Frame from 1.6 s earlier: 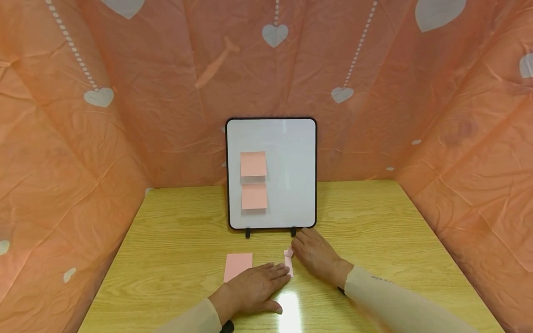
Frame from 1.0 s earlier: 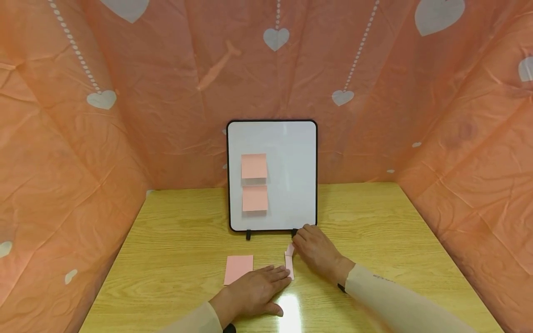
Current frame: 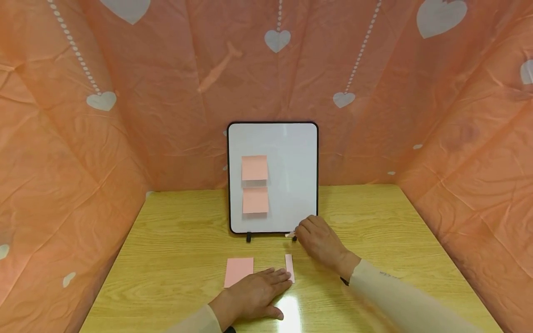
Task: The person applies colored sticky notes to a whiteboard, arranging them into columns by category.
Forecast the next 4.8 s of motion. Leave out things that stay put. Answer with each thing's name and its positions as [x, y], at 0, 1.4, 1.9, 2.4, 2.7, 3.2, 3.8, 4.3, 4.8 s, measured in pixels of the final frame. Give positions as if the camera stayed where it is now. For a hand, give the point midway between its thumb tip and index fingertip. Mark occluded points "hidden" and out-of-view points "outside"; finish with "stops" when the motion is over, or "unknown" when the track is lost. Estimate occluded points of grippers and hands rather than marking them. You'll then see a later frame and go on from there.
narrow pink sticky note: [292, 234] [299, 162] [297, 161] [295, 162] [295, 163] stops
right hand: [294, 233] [301, 164] [299, 163] [298, 164] [298, 165] [296, 167] [293, 170] [294, 170] [291, 176]

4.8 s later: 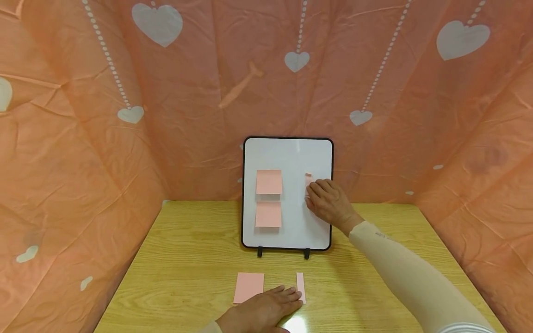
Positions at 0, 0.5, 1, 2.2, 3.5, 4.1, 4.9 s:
left hand: [295, 319] [296, 320] [297, 315] [302, 190] [306, 186] [301, 185] [299, 185]

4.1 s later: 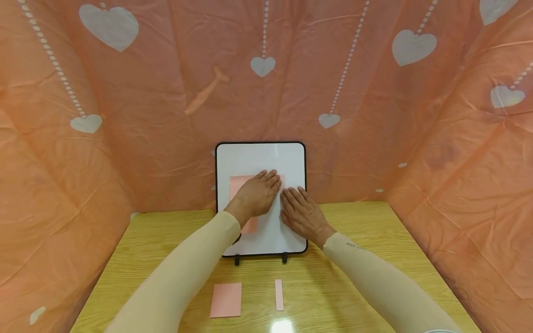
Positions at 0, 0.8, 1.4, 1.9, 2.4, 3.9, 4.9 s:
right hand: [278, 204] [278, 204] [279, 204] [279, 205] [278, 208] [281, 260] [280, 300]

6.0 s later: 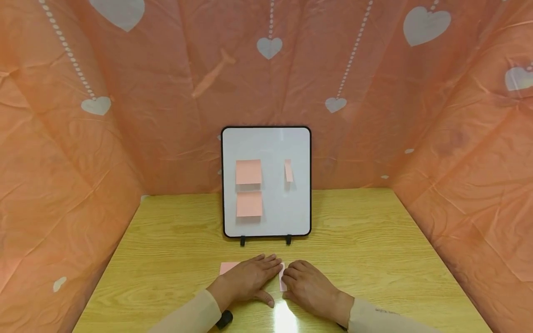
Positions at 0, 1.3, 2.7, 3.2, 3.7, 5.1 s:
narrow pink sticky note: [283, 276] [282, 274] [282, 271] [282, 270] [282, 270] [284, 253]
left hand: [276, 285] [277, 285] [275, 284] [271, 292] [281, 305] [280, 307]
right hand: [279, 288] [281, 283] [282, 276] [283, 274] [282, 272] [284, 247]

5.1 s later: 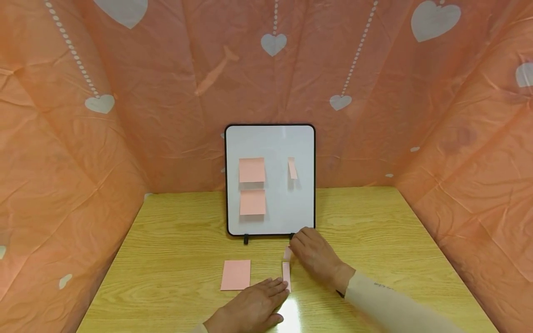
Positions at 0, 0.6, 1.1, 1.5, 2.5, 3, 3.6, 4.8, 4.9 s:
narrow pink sticky note: [288, 252] [296, 211] [295, 199] [295, 197] [293, 197] stops
right hand: [288, 246] [297, 214] [296, 203] [296, 200] [295, 199] [293, 200] [292, 203] [289, 212] [289, 212]

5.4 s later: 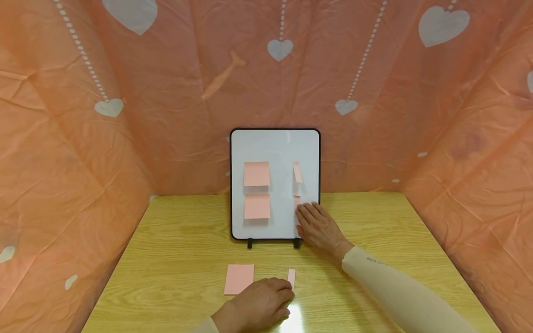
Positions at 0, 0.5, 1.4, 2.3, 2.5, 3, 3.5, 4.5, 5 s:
left hand: [288, 306] [285, 245] [295, 211] [286, 206] [292, 207] unknown

